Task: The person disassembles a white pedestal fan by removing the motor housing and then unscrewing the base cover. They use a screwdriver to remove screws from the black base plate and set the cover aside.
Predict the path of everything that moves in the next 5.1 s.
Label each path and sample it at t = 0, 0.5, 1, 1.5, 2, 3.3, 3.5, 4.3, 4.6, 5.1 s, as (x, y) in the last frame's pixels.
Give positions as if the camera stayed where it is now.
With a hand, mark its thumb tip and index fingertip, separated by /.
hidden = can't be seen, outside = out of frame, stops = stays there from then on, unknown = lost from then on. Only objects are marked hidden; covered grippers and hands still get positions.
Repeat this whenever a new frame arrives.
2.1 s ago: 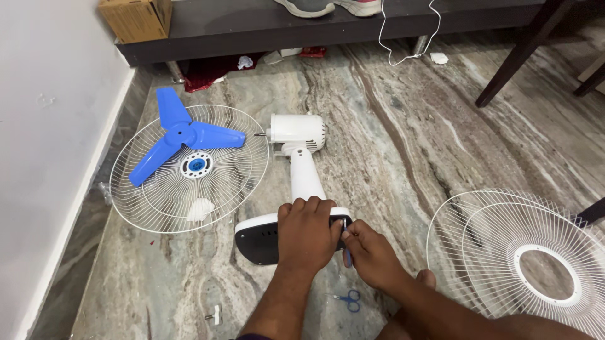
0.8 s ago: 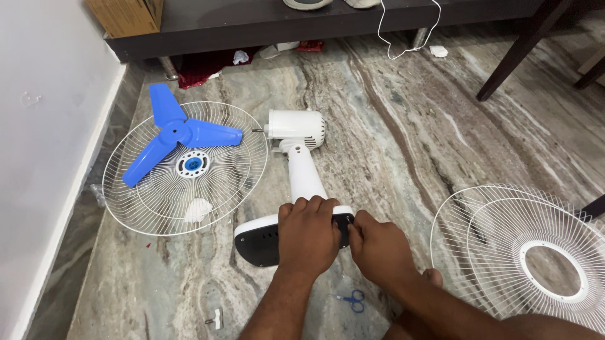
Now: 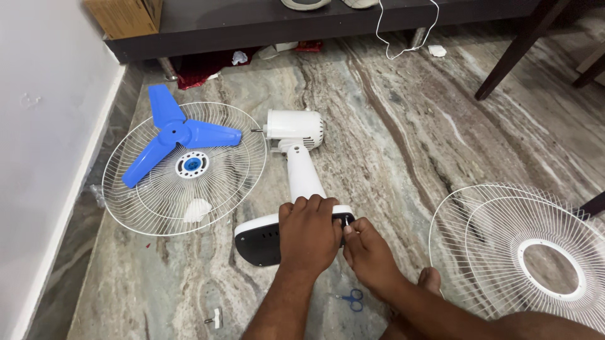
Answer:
small blue screwdriver: (347, 229) (348, 238) (350, 241) (349, 241) (351, 227) (356, 229) (354, 230) (360, 245) (358, 245) (355, 238)
left hand: (339, 222)/(335, 204) (341, 221)/(333, 205) (342, 222)/(333, 205) (341, 222)/(332, 205) (338, 224)/(334, 206) (337, 235)/(338, 199) (336, 234)/(335, 201) (372, 272)/(332, 206) (364, 264)/(333, 206) (363, 262)/(331, 203)
right hand: (346, 229)/(345, 240) (347, 236)/(341, 236) (347, 233)/(343, 237) (348, 234)/(343, 236) (349, 226)/(349, 234) (350, 226)/(357, 226) (345, 226)/(350, 229) (349, 220)/(350, 228) (348, 222)/(347, 229) (353, 234)/(352, 238)

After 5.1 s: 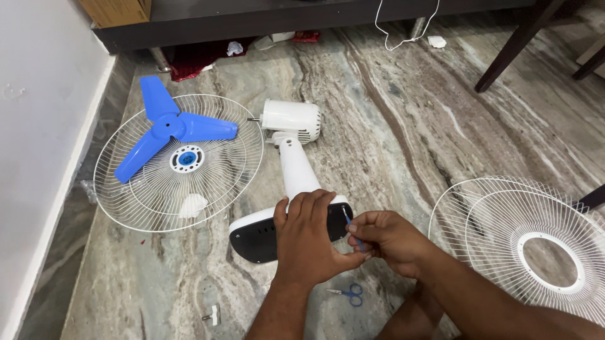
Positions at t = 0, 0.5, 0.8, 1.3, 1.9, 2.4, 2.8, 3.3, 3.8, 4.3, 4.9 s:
right hand: (352, 227)/(351, 231) (353, 227)/(352, 233) (352, 225)/(353, 232) (352, 224)/(351, 231) (348, 226)/(344, 228) (349, 223)/(341, 221) (349, 220)/(344, 221) (347, 220)/(345, 222) (343, 219)/(345, 222) (340, 217)/(342, 223) (350, 225)/(353, 228)

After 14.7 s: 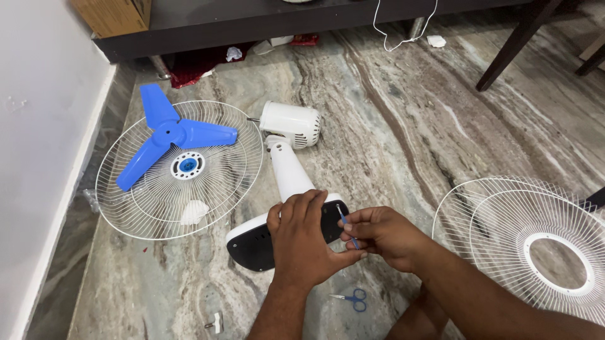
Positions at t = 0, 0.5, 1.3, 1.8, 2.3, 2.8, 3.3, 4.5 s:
left hand: (363, 255)/(323, 195) (364, 255)/(323, 194) (362, 253)/(323, 195) (363, 254)/(323, 193) (353, 239)/(321, 216) (346, 236)/(359, 252) (347, 232)/(363, 248) (351, 231)/(364, 237)
right hand: (349, 225)/(342, 227) (351, 229)/(344, 226) (356, 222)/(343, 227) (349, 232)/(350, 231) (345, 224)/(343, 224) (346, 224)/(347, 224) (347, 215)/(343, 223) (346, 213)/(350, 221)

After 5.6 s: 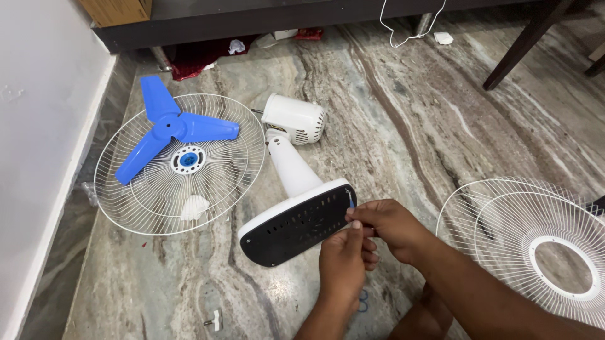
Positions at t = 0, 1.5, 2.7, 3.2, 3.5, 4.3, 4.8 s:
small blue screwdriver: (353, 210) (232, 236) (221, 237) (270, 231) (310, 266) (356, 241) (348, 242)
small blue scissors: (363, 300) (363, 300) (360, 279) (367, 237) (371, 230) stops
small metal screw: (348, 192) (337, 199) (316, 284) stops
left hand: (357, 224)/(376, 238) (240, 245)/(254, 248) (230, 245)/(241, 251) (271, 249)/(272, 265) (313, 277)/(305, 289) (261, 255)/(235, 242) (267, 259)/(255, 256)
right hand: (353, 212)/(354, 224) (341, 197)/(345, 197) (359, 276)/(369, 265) (364, 235)/(373, 236) (315, 254)/(306, 257) (357, 241)/(350, 242) (350, 249)/(341, 244)

